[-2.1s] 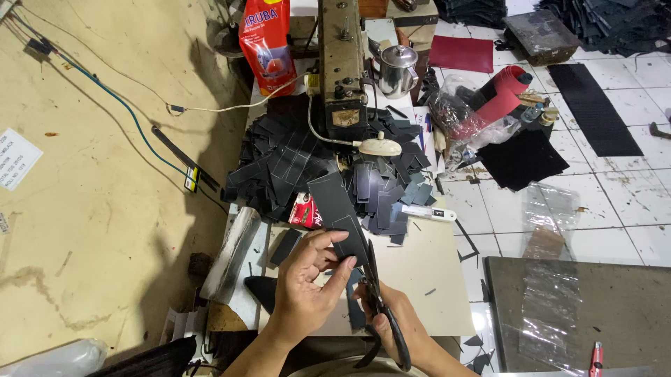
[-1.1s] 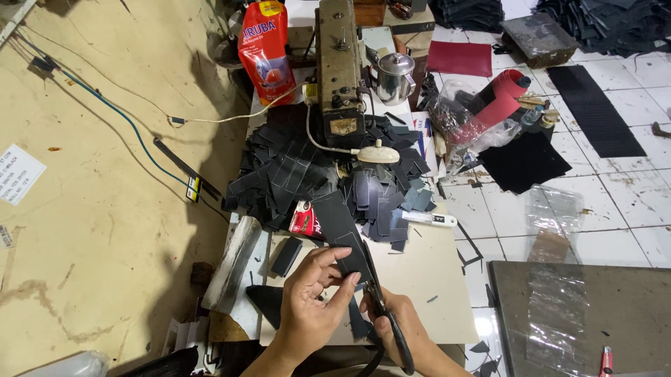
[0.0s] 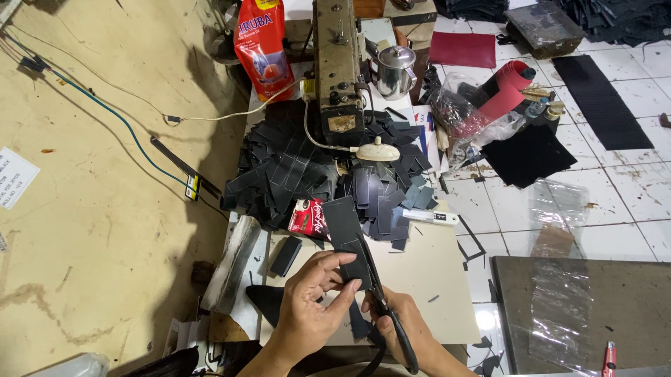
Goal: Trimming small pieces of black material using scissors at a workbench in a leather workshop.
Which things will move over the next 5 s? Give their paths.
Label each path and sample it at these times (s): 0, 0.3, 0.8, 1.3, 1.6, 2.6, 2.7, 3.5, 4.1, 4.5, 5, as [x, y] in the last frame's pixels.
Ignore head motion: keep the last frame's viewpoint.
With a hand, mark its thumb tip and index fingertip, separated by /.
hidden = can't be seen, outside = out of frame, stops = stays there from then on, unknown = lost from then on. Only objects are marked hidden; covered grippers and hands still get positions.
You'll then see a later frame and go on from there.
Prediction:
narrow marked black leather piece: [347, 241] [347, 243] [357, 255] [350, 256] [356, 267] [353, 270] [339, 281] [338, 253] [343, 245] [348, 251] [350, 256]
left hand: [358, 284]/[353, 258] [357, 285]/[354, 258] [362, 297]/[362, 271] [336, 288]/[349, 266] [327, 286]/[353, 275] [328, 290]/[356, 279] [326, 290]/[357, 280] [329, 255]/[320, 247] [354, 260]/[342, 243] [352, 270]/[345, 250] [352, 271]/[347, 252]
right hand: [385, 314]/[366, 314] [382, 317]/[368, 319] [385, 313]/[365, 314] [395, 317]/[368, 324] [393, 327]/[363, 325] [389, 324]/[370, 330] [388, 325]/[373, 335] [387, 323]/[369, 330] [379, 320]/[363, 326] [389, 327]/[359, 324] [389, 327]/[361, 323]

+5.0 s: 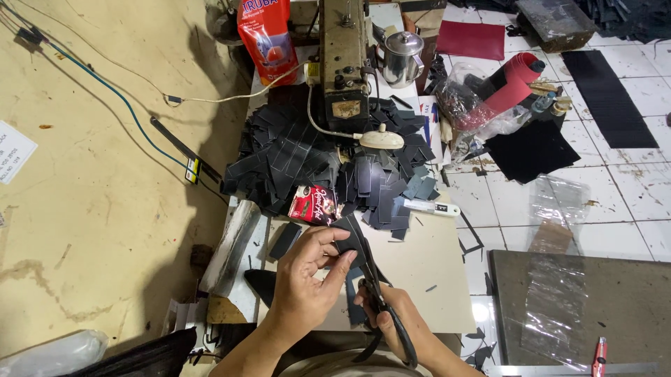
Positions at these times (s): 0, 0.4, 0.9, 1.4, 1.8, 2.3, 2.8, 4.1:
large black scissors: [380, 299] [379, 298] [380, 297] [383, 297] [382, 297] [383, 298] [442, 274] [452, 273]
narrow marked black leather piece: [349, 241] [349, 240] [354, 249] [357, 253] [358, 258] [361, 268] [355, 259] hidden
dark leather scrap strips: [355, 309] [355, 309] [355, 309] [355, 309] [355, 309] [355, 309] [355, 309] [369, 316]
blue-gray rectangular offcut: hidden hidden hidden hidden hidden hidden [394, 249] [393, 282]
left hand: [351, 255]/[346, 236] [354, 259]/[348, 237] [360, 266]/[354, 243] [361, 272]/[357, 249] [361, 273]/[359, 253] [364, 281]/[362, 262] [356, 275]/[340, 246] [370, 336]/[374, 296]
right hand: [386, 312]/[358, 308] [381, 310]/[361, 314] [383, 306]/[362, 310] [386, 311]/[366, 312] [384, 309]/[366, 316] [384, 308]/[368, 315] [465, 277]/[416, 285] [467, 275]/[429, 277]

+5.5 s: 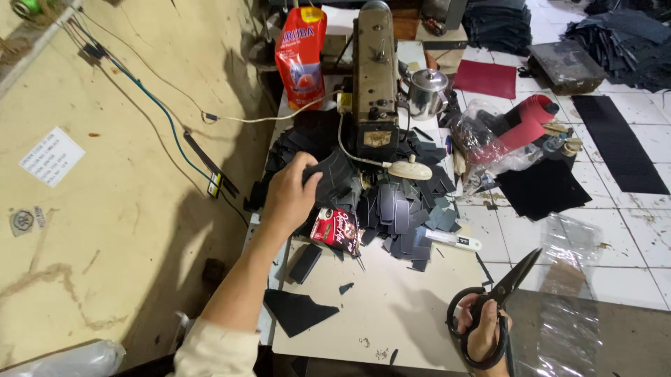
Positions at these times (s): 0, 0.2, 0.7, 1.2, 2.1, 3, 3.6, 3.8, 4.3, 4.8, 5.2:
large black scissors: [491, 308] [445, 316] [400, 338] [398, 342] [400, 337] [403, 330] [406, 332] [405, 333] [422, 310] [431, 307] [397, 332]
wide marked black leather piece: [329, 178] [337, 209] [352, 252] [370, 273] [374, 273] [387, 286] [385, 293] [388, 294] [379, 335] [373, 266] [360, 251]
left hand: [319, 174]/[314, 169] [325, 212]/[327, 189] [342, 255]/[345, 226] [360, 276]/[365, 247] [361, 278]/[366, 249] [372, 285]/[376, 260] [379, 299]/[384, 272] [381, 300]/[384, 275] [398, 336]/[394, 300] [369, 284]/[373, 267] [370, 281]/[361, 255]
right hand: [493, 298]/[458, 306] [453, 322]/[415, 329] [409, 352]/[378, 347] [402, 356]/[376, 344] [408, 353]/[376, 341] [411, 348]/[383, 342] [412, 348]/[384, 344] [411, 350]/[387, 348] [395, 319]/[408, 335] [404, 296]/[414, 329] [404, 345]/[369, 334]

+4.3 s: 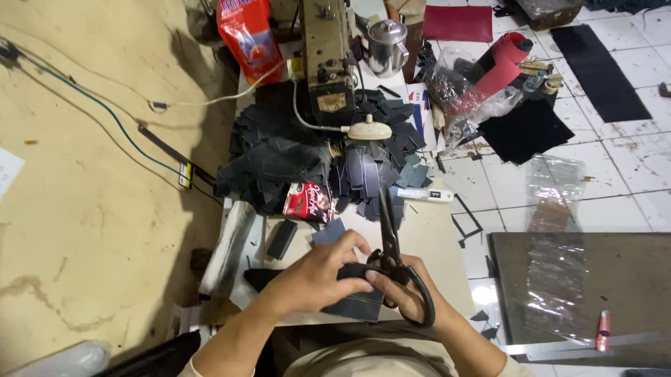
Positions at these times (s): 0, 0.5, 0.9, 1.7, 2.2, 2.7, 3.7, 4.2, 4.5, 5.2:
large black scissors: [394, 262] [402, 257] [370, 286] [373, 285] [374, 284] [377, 282] [379, 279] [372, 290] [373, 292] [377, 288]
wide marked black leather piece: [354, 291] [338, 227] [320, 213] [327, 219] [325, 220] [333, 229] [335, 239] [327, 233] [329, 238] [338, 241]
left hand: [371, 290]/[365, 256] [335, 244]/[337, 228] [334, 241]/[321, 217] [344, 252]/[324, 223] [344, 251]/[324, 222] [351, 261]/[337, 232] [352, 269]/[341, 241] [324, 254]/[334, 245] [326, 259]/[338, 246] [334, 258]/[344, 248]
right hand: [369, 274]/[384, 287] [375, 252]/[387, 281] [373, 296]/[347, 292] [379, 301]/[350, 293] [378, 299]/[360, 301] [379, 290]/[360, 293] [382, 291]/[368, 300] [380, 303]/[355, 302] [376, 305]/[354, 301] [382, 303]/[369, 309]

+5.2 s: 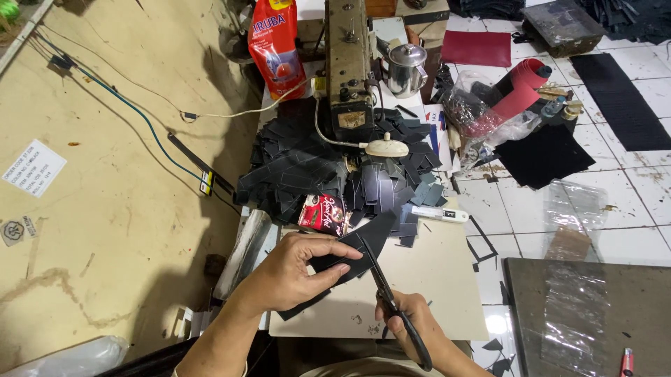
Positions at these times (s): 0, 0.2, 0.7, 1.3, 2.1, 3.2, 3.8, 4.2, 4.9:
large black scissors: [389, 302] [390, 300] [390, 299] [409, 276] [385, 303] [387, 299] [385, 299] [387, 297] [390, 296]
wide marked black leather piece: [354, 251] [353, 260] [347, 272] [356, 301] [357, 227] [365, 234] [360, 233] [364, 235] [372, 250]
left hand: [349, 267]/[360, 258] [353, 277]/[365, 266] [353, 282]/[368, 272] [359, 315]/[376, 281] [352, 253]/[342, 223] [362, 260]/[351, 232] [359, 260]/[350, 233] [360, 265]/[352, 236] [369, 273]/[365, 247]
right hand: [395, 316]/[380, 323] [395, 314]/[376, 316] [395, 313]/[379, 321] [382, 281]/[387, 296] [389, 308]/[358, 306] [387, 309]/[367, 307] [384, 311]/[372, 316] [387, 310]/[375, 314] [392, 308]/[376, 312]

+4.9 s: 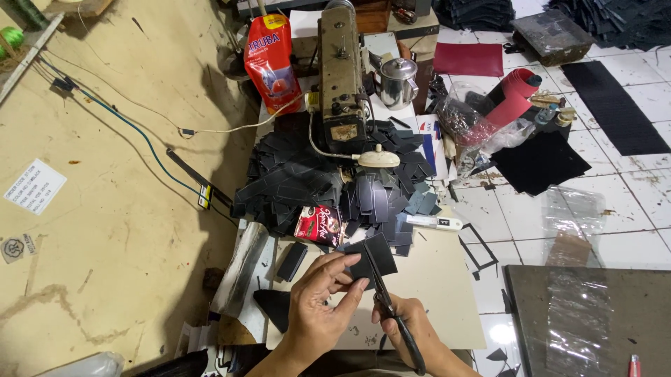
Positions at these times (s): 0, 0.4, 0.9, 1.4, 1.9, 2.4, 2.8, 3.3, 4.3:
large black scissors: [387, 306] [391, 307] [438, 289] [453, 287] [454, 286] [451, 289] [445, 288] [396, 282] [379, 303]
wide marked black leather piece: [367, 260] [369, 274] [353, 276] [379, 203] [363, 195] stops
small black leather rectangle: hidden [370, 270] [370, 270] [370, 270] [370, 270] [370, 270] [361, 273] [316, 259] [320, 255]
left hand: [364, 283]/[359, 257] [372, 291]/[367, 266] [354, 291]/[338, 256] [377, 212]/[356, 180] outside/[455, 375] [377, 288]/[363, 260] [372, 282]/[368, 276] [358, 273]/[341, 247] [358, 276]/[351, 254]
right hand: [389, 318]/[375, 323] [391, 317]/[379, 324] [455, 293]/[415, 304] [466, 284]/[427, 295] [466, 282]/[431, 295] [456, 281]/[426, 297] [438, 278]/[419, 298] [370, 280]/[378, 299] [378, 314]/[355, 308]

